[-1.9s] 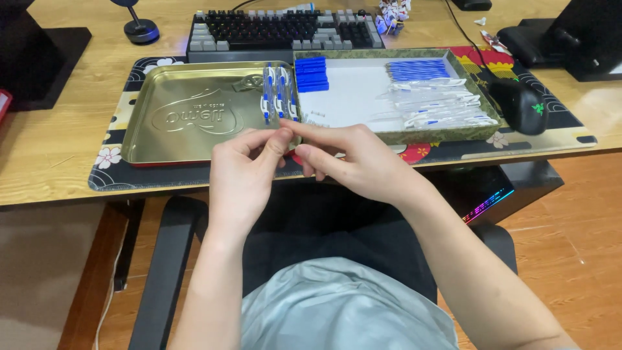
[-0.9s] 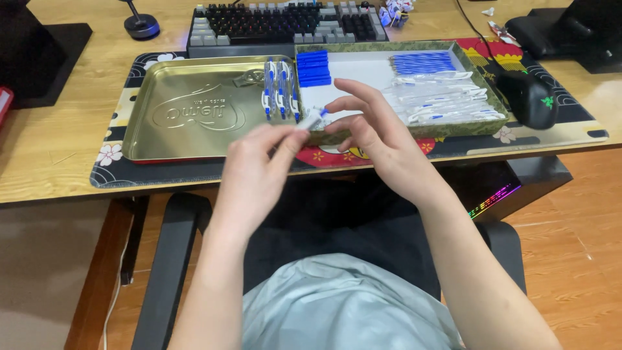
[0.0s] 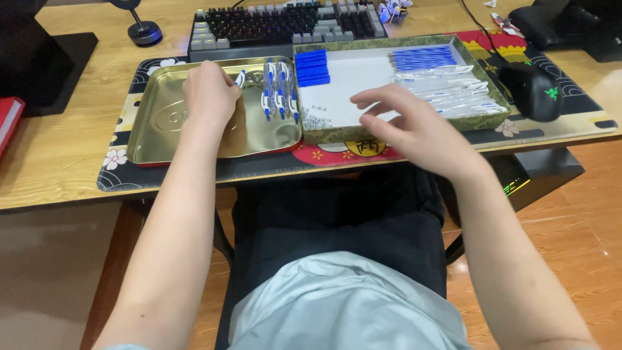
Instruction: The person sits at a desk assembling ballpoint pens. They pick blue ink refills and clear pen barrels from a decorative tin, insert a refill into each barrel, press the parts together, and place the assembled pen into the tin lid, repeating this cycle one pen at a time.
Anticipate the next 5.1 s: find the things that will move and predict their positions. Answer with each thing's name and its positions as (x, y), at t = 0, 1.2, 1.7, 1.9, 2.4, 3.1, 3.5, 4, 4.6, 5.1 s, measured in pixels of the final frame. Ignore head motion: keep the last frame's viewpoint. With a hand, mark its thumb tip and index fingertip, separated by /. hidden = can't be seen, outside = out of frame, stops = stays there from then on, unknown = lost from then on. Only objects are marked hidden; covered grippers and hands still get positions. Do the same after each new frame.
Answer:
assembled blue and white ballpoint pen: (238, 83) (259, 80) (258, 79) (258, 79) (254, 77) (244, 75) stops
clear pen barrel with white clip: hidden (431, 75) (431, 72) (424, 58) (346, 51) (262, 129) (277, 141) (279, 144) stops
left hand: (233, 90)/(235, 92) (254, 74)/(248, 88) (248, 74)/(258, 90) (249, 72)/(258, 77) (271, 45)/(285, 55) (235, 108)/(226, 81) (256, 113)/(253, 88) (262, 117)/(259, 93) stops
right hand: (365, 117)/(351, 105) (446, 82)/(443, 83) (444, 72)/(442, 72) (434, 59)/(438, 61) (353, 33)/(360, 24) (307, 119)/(303, 118) (314, 114)/(309, 114) (311, 114)/(313, 118) (308, 115)/(313, 122) (316, 117)/(320, 124)

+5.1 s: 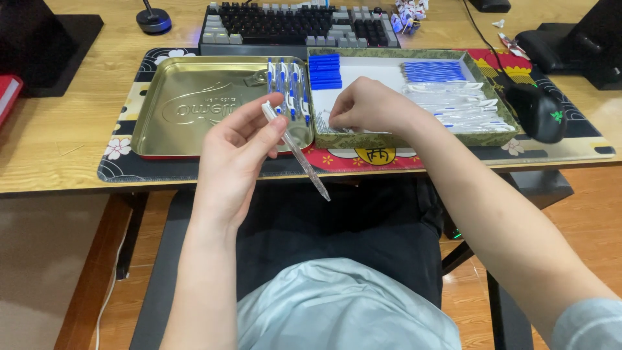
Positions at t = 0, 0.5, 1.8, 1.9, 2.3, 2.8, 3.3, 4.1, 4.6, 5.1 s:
clear pen barrel with white clip: (296, 151) (296, 153) (295, 136) (293, 136) (290, 134) (288, 137) (286, 135) (286, 136) (278, 144) (286, 144)
small metal pen spring: hidden (336, 127) (300, 113) (297, 113) (294, 112) hidden hidden hidden hidden hidden
thin blue ink refill: hidden hidden hidden hidden hidden hidden (419, 67) (406, 46) (342, 104) (316, 118)
left hand: (284, 122)/(282, 97) (287, 124)/(288, 99) (308, 137)/(306, 119) (307, 137)/(304, 117) (302, 134)/(301, 118) (303, 134)/(305, 117) (298, 134)/(305, 118) (297, 134)/(304, 116) (302, 128)/(305, 133) (311, 132)/(313, 130)
right hand: (330, 123)/(334, 130) (339, 126)/(342, 131) (302, 106)/(297, 111) (301, 109)/(295, 110) (299, 109)/(291, 112) (302, 112)/(289, 101) (424, 72)/(425, 72) (423, 55)/(420, 52) (342, 99)/(345, 105) (318, 100)/(303, 103)

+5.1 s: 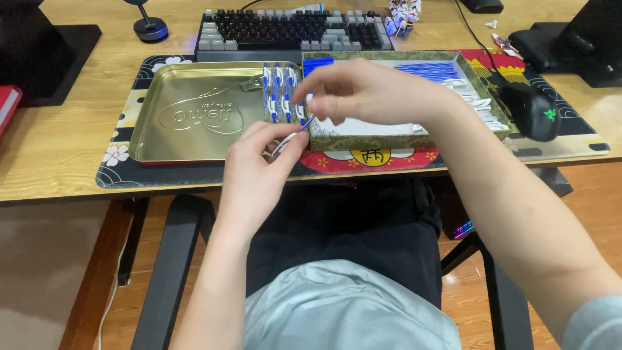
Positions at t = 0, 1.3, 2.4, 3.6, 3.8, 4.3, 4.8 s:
clear pen barrel with white clip: (279, 149) (267, 148) (288, 149) (301, 141) (300, 132) (257, 161) (270, 158)
blue pen plunger: hidden (313, 88) (319, 121) (308, 120) (306, 120) (258, 113) (259, 99)
left hand: (303, 137)/(305, 135) (289, 134)/(293, 141) (305, 144)/(308, 136) (302, 130)/(309, 129) (308, 135)/(310, 118) (260, 116)/(271, 114) (277, 117)/(280, 95)
right hand: (308, 105)/(295, 108) (325, 83)/(317, 72) (323, 133)/(311, 127) (318, 134)/(306, 148) (334, 122)/(312, 102) (324, 129)/(306, 120) (321, 140)/(304, 139)

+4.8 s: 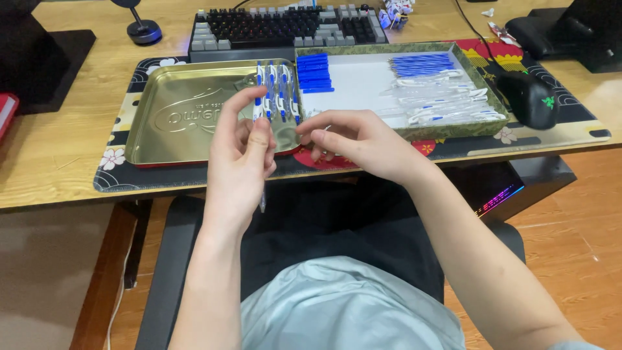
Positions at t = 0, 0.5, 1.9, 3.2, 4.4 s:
clear pen barrel with white clip: (261, 156) (247, 135) (255, 94) (260, 103) (253, 103)
blue pen plunger: (248, 96) (248, 80) hidden hidden hidden
clear pen barrel with white clip: hidden hidden (416, 99) (413, 73) (243, 142)
left hand: (267, 114)/(269, 92) (246, 95)/(259, 93) (253, 98)/(252, 116) (256, 80)/(259, 78) (225, 103)/(239, 121)
right hand: (312, 136)/(296, 136) (320, 151)/(302, 150) (414, 94)/(415, 98) (403, 70)/(407, 70) (339, 87)/(336, 90)

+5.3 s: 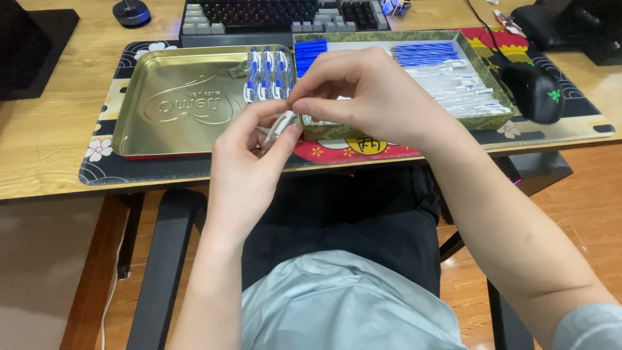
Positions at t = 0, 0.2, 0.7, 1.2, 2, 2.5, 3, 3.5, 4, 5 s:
clear pen barrel with white clip: (277, 132) (277, 131) (278, 131) (279, 132) (263, 138) (273, 141) (263, 138) stops
thin blue ink refill: hidden hidden hidden (405, 53) (317, 116) (317, 121) (324, 96) hidden hidden hidden
blue pen plunger: hidden hidden (314, 81) (314, 81) hidden hidden hidden (312, 78) (310, 77) (312, 101)
left hand: (297, 128)/(293, 108) (295, 125)/(297, 111) (293, 127)/(298, 114) (296, 128)/(300, 114) (287, 124)/(288, 126) (296, 129)/(300, 127) (286, 126)/(288, 119) (281, 123)/(283, 118) (279, 127)/(279, 124) (290, 122)/(290, 114)
right hand: (297, 108)/(290, 105) (290, 113)/(286, 100) (404, 45)/(401, 54) (418, 55)/(413, 62) (319, 118)/(312, 123) (314, 128)/(309, 131) (327, 95)/(322, 99) (307, 85)/(301, 80) (329, 83)/(319, 81) (289, 115)/(294, 115)

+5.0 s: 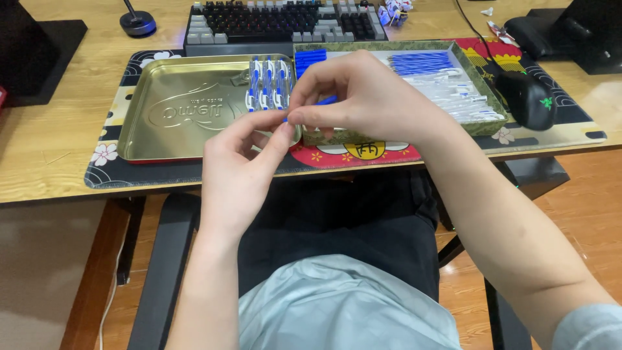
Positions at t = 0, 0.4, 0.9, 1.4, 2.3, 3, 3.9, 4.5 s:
clear pen barrel with white clip: (262, 139) (264, 140) (268, 138) (268, 165) (275, 181) (272, 185) (276, 185) (272, 183)
blue pen plunger: (313, 107) (310, 99) (290, 109) (273, 108) hidden hidden hidden (233, 135)
left hand: (291, 127)/(291, 119) (292, 127)/(293, 121) (285, 126)/(285, 116) (277, 115)/(276, 116) (243, 125)/(244, 159) (239, 125)/(242, 158) (245, 128)/(246, 165) (228, 119)/(243, 167)
right hand: (291, 120)/(295, 121) (286, 119)/(292, 119) (295, 104)/(296, 100) (399, 68)/(380, 38) (512, 88)/(535, 64) (512, 89)/(532, 66) (512, 85)/(522, 66) (509, 85)/(525, 65)

